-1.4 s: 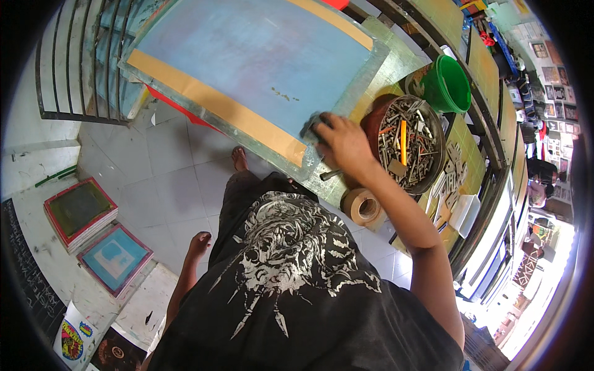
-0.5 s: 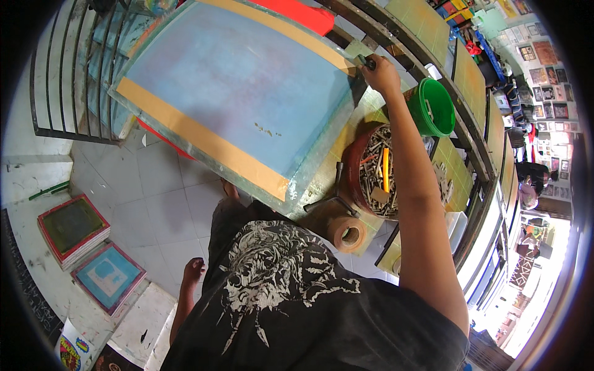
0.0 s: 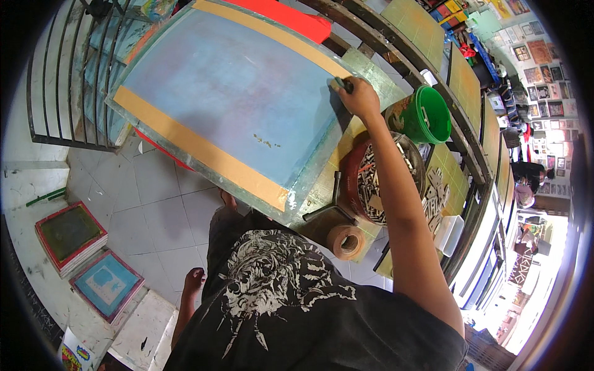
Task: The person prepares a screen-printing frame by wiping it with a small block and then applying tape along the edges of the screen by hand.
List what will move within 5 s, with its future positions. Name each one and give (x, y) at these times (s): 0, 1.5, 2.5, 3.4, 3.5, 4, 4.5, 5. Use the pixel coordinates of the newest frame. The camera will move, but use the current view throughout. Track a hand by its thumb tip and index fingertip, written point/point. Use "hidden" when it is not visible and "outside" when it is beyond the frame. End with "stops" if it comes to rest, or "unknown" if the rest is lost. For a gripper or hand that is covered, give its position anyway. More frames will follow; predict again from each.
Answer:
yellow-green sponge block: (342, 84) (356, 89) (298, 169) (282, 192) (302, 167) (296, 195) (345, 178) (193, 52)
left hand: (201, 269)/(203, 268) (198, 266)/(200, 266) (198, 259)/(200, 259) (205, 260)/(206, 260) (203, 258)/(205, 259) (205, 261)/(206, 261) (184, 233)/(187, 234) (142, 200)/(146, 201)
right hand: (339, 90)/(346, 83) (351, 95)/(357, 86) (308, 184)/(300, 167) (289, 204)/(287, 185) (306, 177)/(308, 158) (301, 212)/(300, 192) (349, 174)/(349, 161) (192, 62)/(198, 44)

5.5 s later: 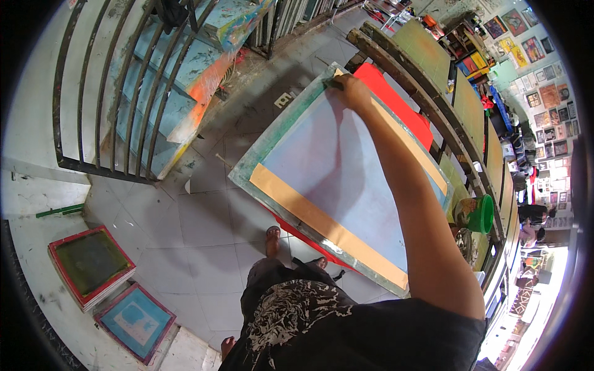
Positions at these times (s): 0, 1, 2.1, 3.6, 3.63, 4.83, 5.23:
yellow-green sponge block: (333, 83) (271, 154) (278, 152) (347, 86) (349, 83) (350, 66) (349, 62)
left hand: (236, 335)/(234, 334) (238, 321)/(238, 320) (183, 270)/(187, 270) (196, 277)/(200, 277) (197, 277)/(200, 277) (194, 276)/(196, 275) (193, 276)/(195, 275)
right hand: (333, 91)/(336, 81) (272, 161)/(276, 154) (284, 163)/(283, 147) (347, 93)/(346, 88) (347, 93)/(346, 88) (349, 67)/(353, 63) (346, 66)/(351, 64)

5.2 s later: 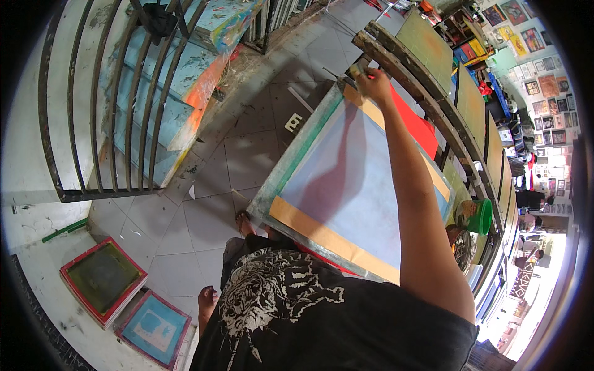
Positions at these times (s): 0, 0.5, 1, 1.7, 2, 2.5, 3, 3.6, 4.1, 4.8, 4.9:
yellow-green sponge block: (357, 72) (334, 111) (340, 105) (274, 212) (298, 183) (270, 233) (268, 203) (298, 220) (357, 264) (388, 269) (393, 274)
left hand: (211, 288)/(213, 286) (210, 286)/(211, 284) (204, 283)/(205, 281) (203, 283)/(205, 280) (197, 278)/(200, 276) (193, 272)/(195, 271) (205, 272)/(206, 270) (208, 291)/(208, 289) (188, 262)/(190, 261) (313, 256)/(322, 235) (338, 253)/(351, 232)
right hand: (355, 77)/(360, 73) (334, 118)/(337, 110) (335, 113)/(339, 105) (283, 220)/(282, 206) (297, 195)/(299, 181) (272, 242)/(278, 230) (274, 218)/(276, 208) (300, 230)/(307, 225) (354, 268)/(359, 264) (383, 275)/(389, 267) (399, 274)/(398, 266)

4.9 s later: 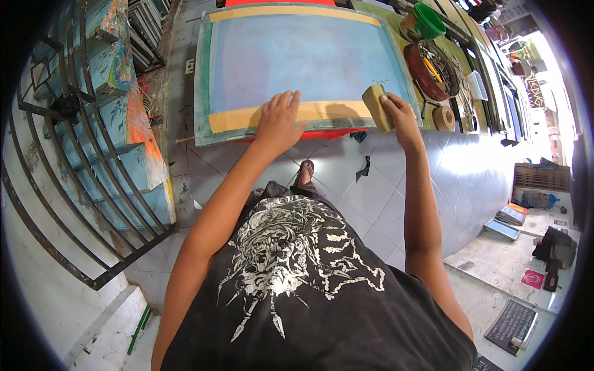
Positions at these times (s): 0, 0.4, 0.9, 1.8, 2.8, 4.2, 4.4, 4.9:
yellow-green sponge block: (377, 107) (379, 95) (385, 86) (401, 115) (380, 108) (486, 88) stops
roll of brown tape: (444, 119) (444, 119) (444, 119) (444, 119) (444, 119) (444, 119) (443, 123) (441, 98)
left hand: (304, 123)/(297, 97) (324, 143)/(314, 112) (334, 143)/(321, 109) (331, 131)/(320, 104) (322, 134)/(319, 109) (439, 139)/(443, 124) (435, 138)/(436, 129) (441, 118)/(437, 104)
right hand: (381, 100)/(377, 98) (377, 90)/(372, 86) (381, 82)/(374, 79) (403, 111)/(396, 108) (374, 119)/(375, 105) (482, 87)/(488, 85) (476, 120)/(477, 115) (467, 100)/(454, 92)

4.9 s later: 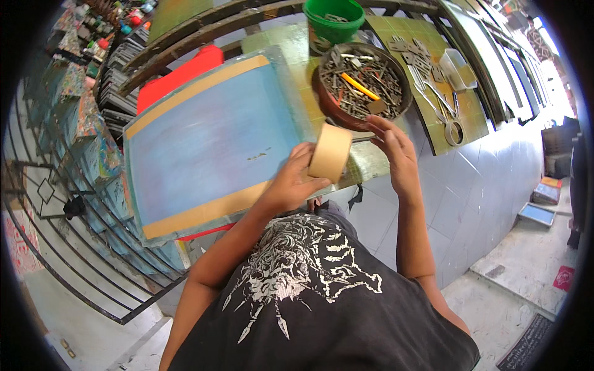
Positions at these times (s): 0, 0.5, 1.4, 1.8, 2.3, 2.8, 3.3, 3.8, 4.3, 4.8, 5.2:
roll of brown tape: (330, 154) (178, 204) (182, 233) (192, 230) (212, 247) (264, 233) (294, 235) (313, 220) (315, 212) stops
left hand: (334, 186)/(332, 160) (165, 222)/(179, 211) (166, 214)/(185, 204) (171, 210)/(194, 203) (196, 233)/(215, 219) (254, 231)/(261, 210) (315, 243)/(292, 232) (320, 210)/(307, 211) (315, 199)/(300, 197) (308, 193)/(298, 189) (307, 189)/(299, 188)
right hand: (390, 132)/(373, 120) (220, 178)/(215, 165) (199, 242)/(185, 222) (210, 241)/(208, 225) (229, 268)/(229, 257) (288, 276)/(286, 264) (318, 176)/(319, 170) (281, 77)/(284, 77) (270, 63)/(274, 65) (269, 64)/(270, 60) (269, 64)/(271, 59)

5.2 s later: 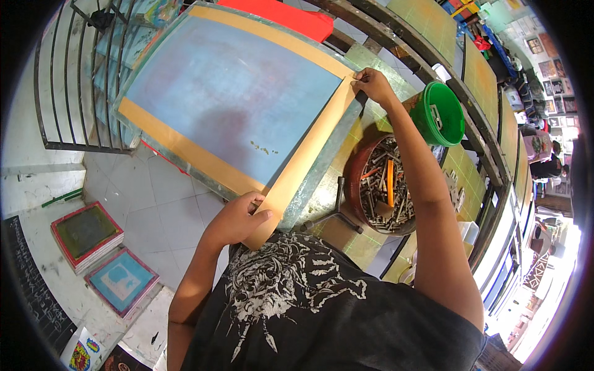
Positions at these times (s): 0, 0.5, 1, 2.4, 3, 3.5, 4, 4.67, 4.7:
roll of brown tape: (258, 228) (255, 228) (257, 228) (258, 226) (260, 227) (256, 241) stops
left hand: (270, 213)/(265, 203) (270, 211)/(263, 202) (273, 212)/(263, 202) (273, 207)/(264, 198) (273, 209)/(263, 201) (269, 224)/(263, 209) stops
right hand: (351, 83)/(357, 81) (351, 82)/(358, 80) (351, 83)/(357, 80) (337, 117)/(337, 79) (352, 91)/(358, 74) (347, 92)/(343, 81) (342, 99)/(329, 91) (358, 81)/(352, 76) (359, 81)/(352, 74)

